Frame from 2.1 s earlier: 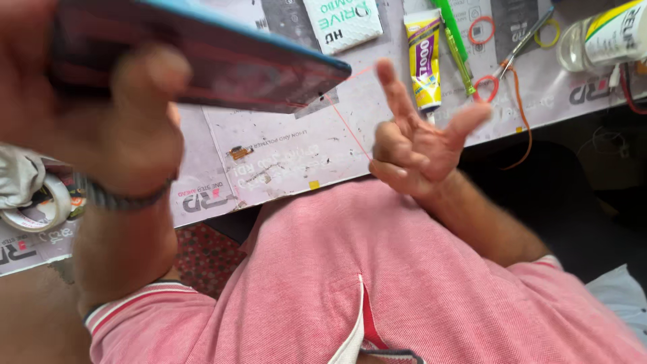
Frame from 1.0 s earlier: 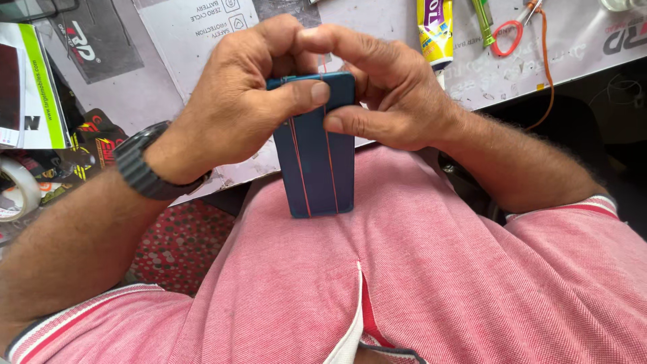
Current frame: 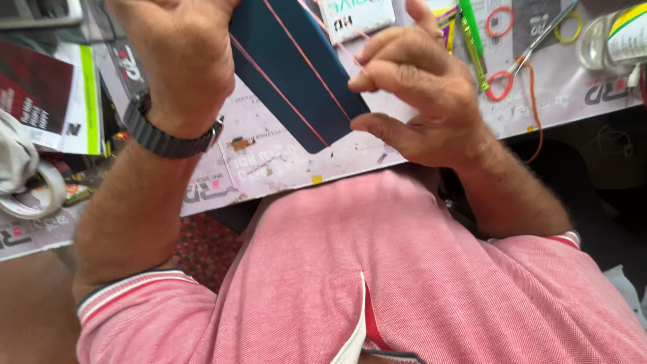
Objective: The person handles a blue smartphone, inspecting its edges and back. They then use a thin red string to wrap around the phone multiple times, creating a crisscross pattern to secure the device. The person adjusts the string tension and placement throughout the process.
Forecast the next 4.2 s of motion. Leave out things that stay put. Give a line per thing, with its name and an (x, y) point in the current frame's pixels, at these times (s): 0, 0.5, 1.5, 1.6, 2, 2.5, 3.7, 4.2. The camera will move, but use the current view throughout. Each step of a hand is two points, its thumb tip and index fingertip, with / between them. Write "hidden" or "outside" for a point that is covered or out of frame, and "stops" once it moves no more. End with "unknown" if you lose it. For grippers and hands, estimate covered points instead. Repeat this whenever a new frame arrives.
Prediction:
blue smartphone: (283, 61) (276, 41) (280, 31) (275, 31) (271, 30) (259, 13) (306, 46) (329, 67)
red rubber band: (301, 53) (298, 38) (305, 22) (301, 23) (298, 25) outside (322, 34) (343, 50)
right hand: (347, 130)/(352, 87) (350, 121)/(367, 67) (344, 90)/(375, 43) (346, 91)/(376, 48) (346, 88)/(410, 48) (353, 63)/(403, 48) (360, 98)/(354, 49) (383, 81)/(377, 48)

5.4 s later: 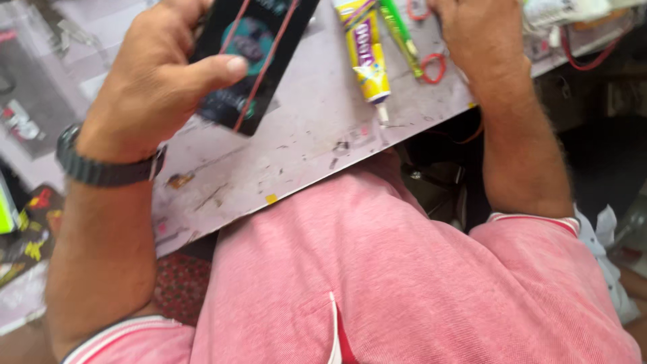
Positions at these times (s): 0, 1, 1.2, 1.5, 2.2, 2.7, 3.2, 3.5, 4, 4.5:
blue smartphone: (253, 45) (244, 35) (249, 38) (248, 22) (232, 70) (146, 46) (94, 58) (213, 110) (257, 175) (177, 123)
red rubber band: (273, 51) (245, 59) (244, 69) (259, 36) (249, 90) (162, 66) (112, 67) (244, 93) (262, 198) (199, 131)
red rubber band: (419, 8) (254, 30) (269, 39) outside (295, 30) (233, 50) (193, 59) (297, 124) (289, 158) (209, 103)
left hand: (239, 75)/(244, 27) (246, 13)/(251, 15) (249, 28)/(254, 29) (231, 22)/(222, 25) (230, 84)/(229, 18) (125, 46)/(123, 26) (59, 46)/(50, 43) (201, 125)/(201, 104) (264, 170)/(260, 114) (176, 105)/(194, 96)
right hand: (456, 7)/(451, 1) (284, 37)/(275, 26) (266, 37)/(275, 60) outside (282, 58)/outside (298, 125)/(316, 114) (400, 186)/(385, 180) (437, 76)/(315, 62) (312, 166)/(258, 86) (325, 189)/(310, 163)

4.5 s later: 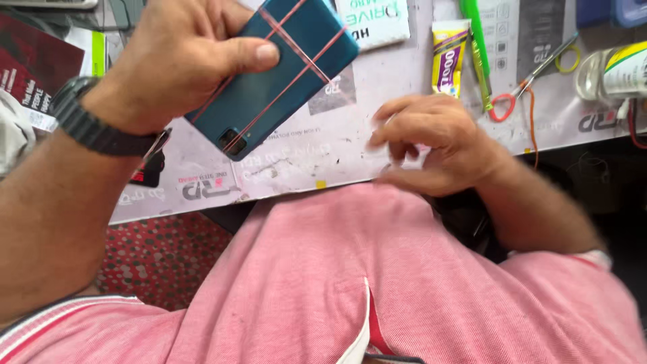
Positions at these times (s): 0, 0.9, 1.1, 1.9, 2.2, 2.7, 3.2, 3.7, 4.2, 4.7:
blue smartphone: (273, 73) (315, 113) (320, 132) (319, 95) (328, 79) (331, 85) (313, 16) (295, 51) (323, 79) (320, 81)
red rubber band: (288, 86) (304, 90) (321, 118) (330, 117) (337, 95) (337, 106) (330, 4) (312, 38) (329, 110) (322, 108)
red rubber band: (308, 63) (359, 118) (361, 133) (345, 73) (345, 45) (342, 60) (348, 53) (287, 103) (313, 123) (309, 120)
red rubber band: (501, 107) (501, 107) (501, 107) (501, 107) (501, 107) (501, 107) (501, 107) (488, 103) (417, 81) (358, 72)
red rubber band: (501, 107) (501, 107) (501, 107) (501, 107) (501, 107) (501, 107) (501, 107) (485, 103) (414, 84) (354, 74)
left hand: (281, 55)/(294, 54) (350, 146)/(364, 133) (344, 154)/(338, 55) (327, 74)/(322, 41) (324, 49)/(317, 21) (337, 65)/(326, 40) (302, 24)/(306, 2) (296, 55)/(286, 52) (350, 97)/(342, 67) (344, 68)/(341, 73)
right hand: (377, 175)/(375, 145) (376, 133)/(351, 59) (372, 151)/(354, 69) (352, 109)/(406, 35) (350, 100)/(381, 51) (347, 84)/(357, 55) (361, 68)/(351, 63) (487, 102)/(484, 99) (417, 79)/(421, 63) (375, 62)/(379, 53)

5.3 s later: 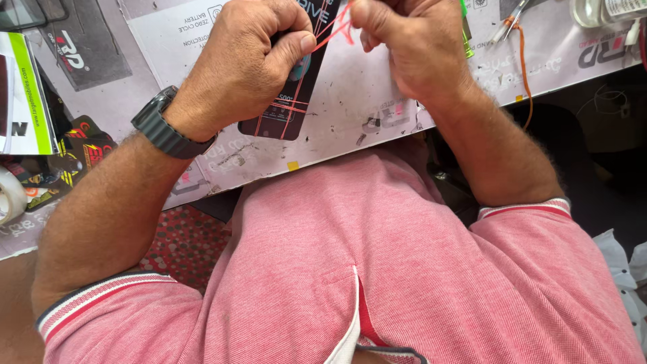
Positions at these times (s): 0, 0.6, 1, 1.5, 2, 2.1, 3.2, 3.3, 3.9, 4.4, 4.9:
blue smartphone: (290, 61) (270, 54) (267, 43) (266, 22) (282, 34) (273, 36) (294, 82) (294, 79) outside (292, 84) (313, 182)
red rubber band: (298, 91) (276, 84) (269, 69) (282, 48) (296, 56) (294, 47) (299, 91) (297, 89) (187, 31) (259, 129) (315, 204)
red rubber band: (288, 105) (276, 93) (269, 79) (273, 87) (277, 96) (269, 102) hidden hidden (172, 37) (227, 130) (269, 202)
red rubber band: (334, 30) (295, 41) (282, 41) (307, 21) outside outside (306, 83) (309, 83) (234, 75) (325, 130) (307, 173)
red rubber band: (345, 26) (372, 102) stops
left hand: (313, 36)/(306, 47) (289, 24)/(283, 34) (276, 11)/(273, 20) (287, 15)/(275, 11) (288, 27)/(291, 5) (279, 29)/outside (297, 95)/(302, 25) (307, 98)/(307, 46) outside (261, 108)/(244, 89) (304, 184)/(320, 121)
right hand: (353, 16)/(354, 12) (332, 41)/(334, 24) (326, 48)/(313, 21) (341, 3)/(350, 12) outside/(342, 6) outside (317, 119)/(311, 57) (326, 113)/(341, 64) (323, 185)/(342, 164) (496, 75)/(345, 34) (367, 183)/(293, 118)

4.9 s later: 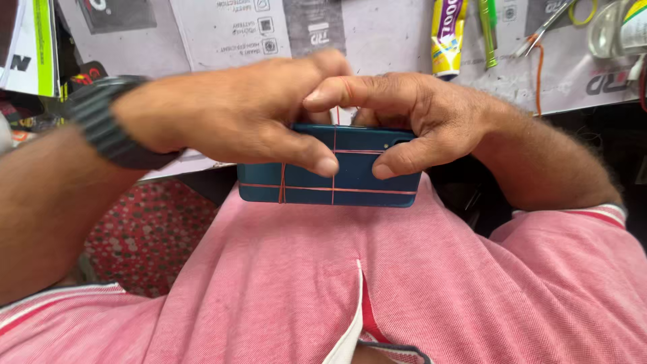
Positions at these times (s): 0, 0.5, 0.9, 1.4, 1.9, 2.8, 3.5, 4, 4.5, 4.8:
blue smartphone: (330, 166) (258, 23) (272, 3) (333, 121) (313, 126) (284, 35) (263, 44) (310, 47) (316, 26) (307, 2)
red rubber band: (330, 189) (268, 31) (289, 21) (333, 139) (314, 149) (309, 47) (274, 62) (317, 57) (314, 65) (321, 11)
red rubber band: (282, 182) (222, 76) (240, 82) (281, 117) (265, 156) (253, 101) (248, 83) (290, 87) (297, 81) (291, 65)
red rubber band: (335, 152) (272, 43) (305, 31) (332, 109) (312, 137) (294, 51) (278, 39) (321, 50) (324, 40) (315, 48)
red rubber band: (392, 93) (392, 93) (392, 93) (392, 93) (392, 93) (392, 93) (392, 93) (364, 71) (336, 49) (329, 40)
left hand: (322, 166)/(341, 105) (228, 7)/outside (239, 3)/outside (313, 129)/(318, 72) (305, 119)/(294, 102) (256, 32)/(239, 17) (224, 27)/(234, 30) (313, 35)/(315, 35) (324, 24)/(321, 29) (320, 27)/(308, 15)
right hand: (384, 172)/(317, 97) (396, 186)/(368, 144) (487, 116)/(430, 112) (378, 121)/(334, 45) (406, 124)/(351, 83) (352, 108)/(368, 105) (377, 68)/(382, 52) (371, 74)/(381, 67) (344, 41)/(374, 4) (358, 44)/(350, 37)

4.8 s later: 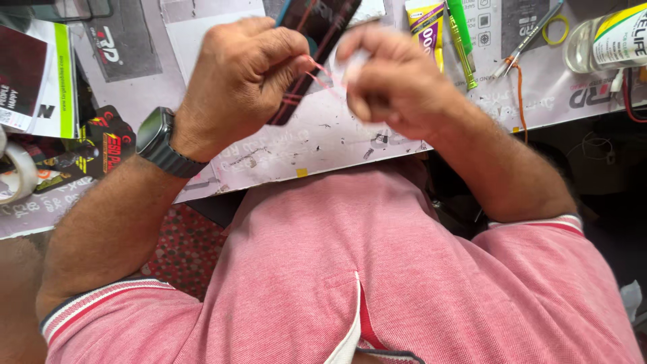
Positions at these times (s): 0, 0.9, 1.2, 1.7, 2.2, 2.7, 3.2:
blue smartphone: (303, 45) (296, 90) (243, 58) (304, 117) (316, 182) (273, 101) (286, 82)
red rubber band: (315, 53) (313, 105) (258, 73) (344, 95) (317, 204) (287, 113) (296, 91)
red rubber band: (290, 99) (265, 139) (221, 113) (250, 161) (276, 203) (246, 143) (272, 132)
red rubber band: (310, 84) (286, 105) (250, 76) (306, 93) (322, 199) (280, 113) (292, 114)
red rubber band: (323, 77) (329, 86) (310, 93) (338, 94) (350, 168) (315, 106) (344, 110)
left hand: (315, 65)/(304, 56) (289, 111)/(292, 32) (235, 55)/(228, 1) (300, 139)/(313, 114) (334, 177)/(340, 113) (275, 89)/(266, 84) (290, 108)/(281, 94)
right hand: (349, 79)/(343, 73) (357, 111)/(361, 107) (401, 214)/(416, 197) (486, 74)/(377, 66) (366, 176)/(324, 130) (392, 194)/(360, 164) (487, 156)/(402, 106)

